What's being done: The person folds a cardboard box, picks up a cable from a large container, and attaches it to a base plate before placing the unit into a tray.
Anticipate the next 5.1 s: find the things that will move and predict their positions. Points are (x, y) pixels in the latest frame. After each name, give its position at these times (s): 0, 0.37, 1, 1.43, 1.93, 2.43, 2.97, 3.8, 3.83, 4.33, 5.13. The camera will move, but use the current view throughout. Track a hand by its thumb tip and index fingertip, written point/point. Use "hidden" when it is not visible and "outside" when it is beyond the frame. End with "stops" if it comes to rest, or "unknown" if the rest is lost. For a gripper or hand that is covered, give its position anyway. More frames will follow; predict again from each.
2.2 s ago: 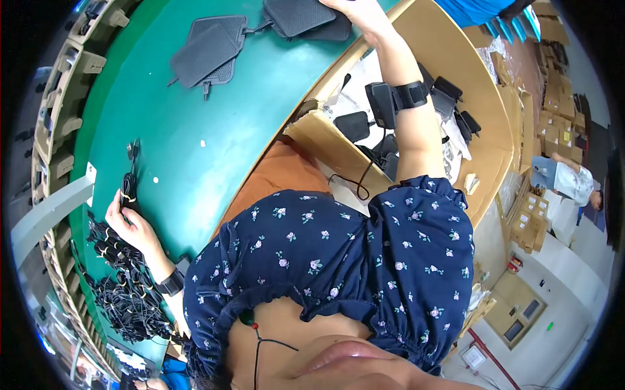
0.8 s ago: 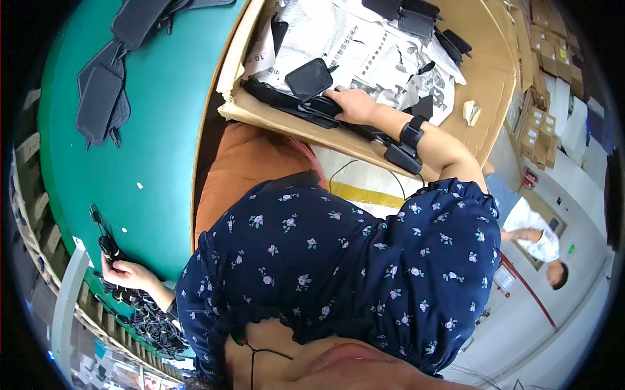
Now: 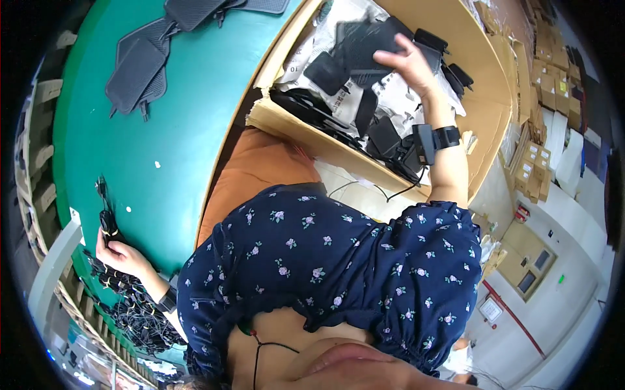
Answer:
black square base plate: (135, 75) (135, 75) (135, 75) (135, 75) (89, 72) (73, 93) (85, 91) hidden hidden hidden hidden
bunch of black base plates: (366, 49) (348, 5) outside outside stops
coiled black USB cable: (108, 224) (111, 213) (113, 208) (119, 205) (118, 197) (122, 196) (120, 202) (134, 204) (132, 202) (120, 209) (113, 238)
coiled black USB cable: hidden hidden hidden hidden hidden hidden hidden (121, 209) (119, 208) (106, 229) (111, 250)
left hand: (109, 241)/(99, 226) (112, 235)/(102, 221) (114, 228)/(103, 215) (120, 223)/(110, 209) (122, 212)/(109, 204) (128, 209)/(113, 204) (129, 210)/(113, 211) (144, 219)/(124, 221) (143, 219)/(123, 221) (120, 217)/(102, 224) (107, 244)/(118, 229)
right hand: (381, 56)/(391, 33) outside unknown

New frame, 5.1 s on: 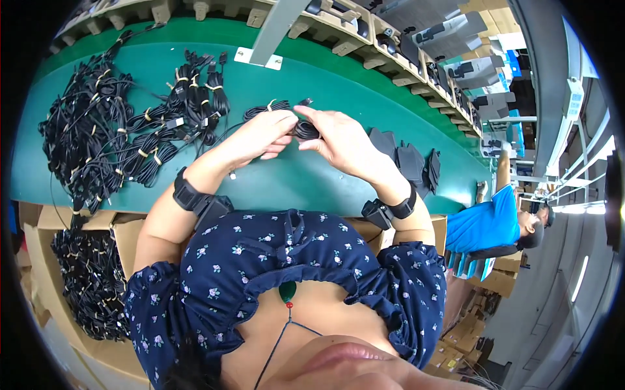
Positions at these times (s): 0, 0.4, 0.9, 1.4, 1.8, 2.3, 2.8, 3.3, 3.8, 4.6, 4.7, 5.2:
black square base plate: (383, 142) (383, 142) (383, 142) (383, 142) (383, 142) (383, 142) (375, 138) (404, 43) (398, 38) (381, 29) stops
coiled black USB cable: (304, 130) (405, 44) (395, 39) (387, 33) (387, 39) hidden hidden hidden hidden hidden hidden hidden
coiled black USB cable: (267, 110) (279, 105) (277, 107) (277, 106) (276, 106) (276, 108) (268, 108) (271, 111) (269, 113) (305, 71) (281, 97) (284, 123)
left hand: (297, 120)/(299, 132) (280, 111)/(280, 105) (274, 113)/(273, 103) unknown
right hand: (301, 147)/(300, 110) (398, 44)/(411, 38) (395, 39)/(402, 37) (383, 30)/(394, 33) (386, 41)/(394, 40) (423, 60)/(421, 54) (379, 147)/(392, 135) (421, 31)/(421, 30) (371, 7)/(373, 7) (314, 82)/(317, 82) (291, 107)/(295, 103) (294, 130)/(287, 103)

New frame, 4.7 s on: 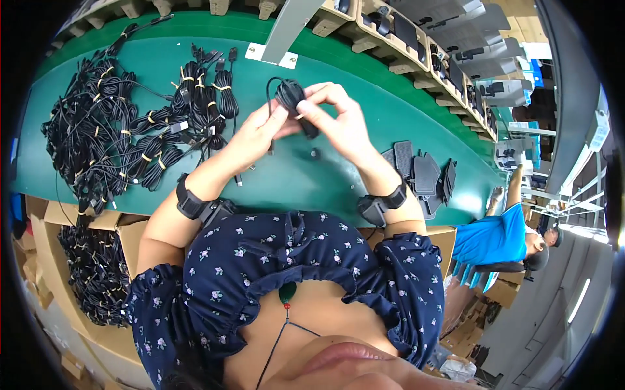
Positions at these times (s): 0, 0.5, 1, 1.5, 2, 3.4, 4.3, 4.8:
black square base plate: (402, 158) (402, 158) (402, 158) (402, 158) hidden (378, 126) (377, 48) (372, 5)
coiled black USB cable: (294, 100) (297, 127) (405, 20) (390, 15) (384, 24) hidden hidden hidden
coiled black USB cable: hidden hidden hidden hidden hidden (284, 105) (292, 121) (297, 116)
left hand: (281, 100)/(299, 96) (296, 118)/(296, 122) (253, 101)/(240, 81) (251, 104)/(240, 85) (249, 112)/(241, 91) (277, 119)/(286, 95) (281, 137)/(290, 113) (278, 123)/(285, 111)
right hand: (303, 112)/(308, 107) (306, 135)/(300, 105) (407, 7)/(413, 14) (392, 10)/(400, 15) (384, 20)/(397, 20) (377, 107)/(390, 103) outside outside/(375, 0)

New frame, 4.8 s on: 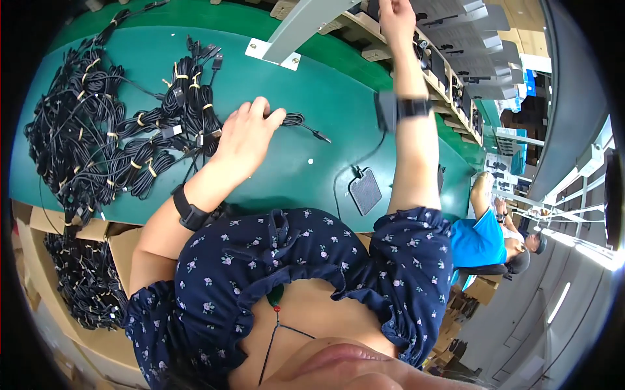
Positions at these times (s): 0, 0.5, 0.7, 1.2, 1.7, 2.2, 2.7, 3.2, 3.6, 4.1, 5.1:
black square base plate: (364, 192) (364, 192) (364, 192) (364, 192) (364, 192) (364, 192) (364, 192) (364, 192) (364, 192) (343, 172) (288, 123)
coiled black USB cable: (286, 119) (327, 81) (291, 109) (294, 91) outside hidden hidden hidden hidden hidden hidden
coiled black USB cable: hidden hidden hidden hidden hidden hidden hidden hidden hidden (243, 98) (259, 101)
coiled black USB cable: hidden hidden hidden hidden hidden hidden hidden hidden hidden (221, 92) (215, 104)
left hand: (266, 126)/(274, 114) (284, 104)/(288, 93) (283, 95)/(304, 102) (260, 83)/(260, 72) (207, 80)/(199, 64) (217, 84)/(210, 69) (221, 95)/(214, 81) (210, 96)/(204, 69) (227, 92)/(246, 73) (243, 109)/(269, 100) (257, 121)/(267, 89)
right hand: outside/(376, 1) (333, 93)/(338, 87) (300, 109)/(310, 97) (307, 108)/(305, 74) outside outside outside (362, 5)/outside (377, 142)/(392, 123) (337, 179)/(351, 140) (288, 142)/(294, 111)

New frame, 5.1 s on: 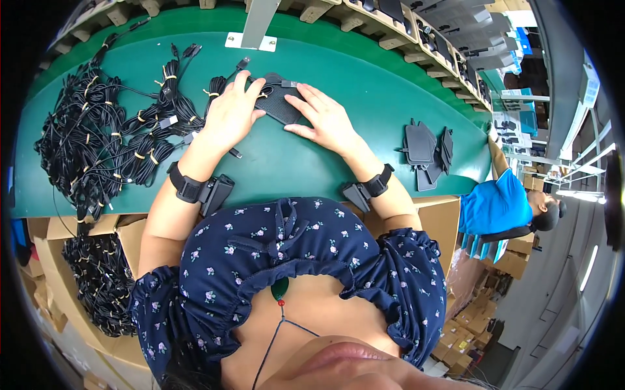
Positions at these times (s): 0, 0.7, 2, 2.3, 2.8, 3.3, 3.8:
black square base plate: (285, 102) (343, 2) outside stops
coiled black USB cable: (258, 91) (263, 88) (287, 68) (282, 76) (288, 114) outside hidden
left hand: (259, 111)/(264, 78) (267, 92)/(260, 82) (265, 87)/(262, 59) (269, 73)/(295, 73) (294, 101)/(293, 118) (280, 102)/(275, 84) (270, 105)/(266, 86)
right hand: (292, 128)/(293, 96) outside (297, 79)/(300, 49) (289, 79)/(296, 64) (293, 121)/(280, 93) outside outside

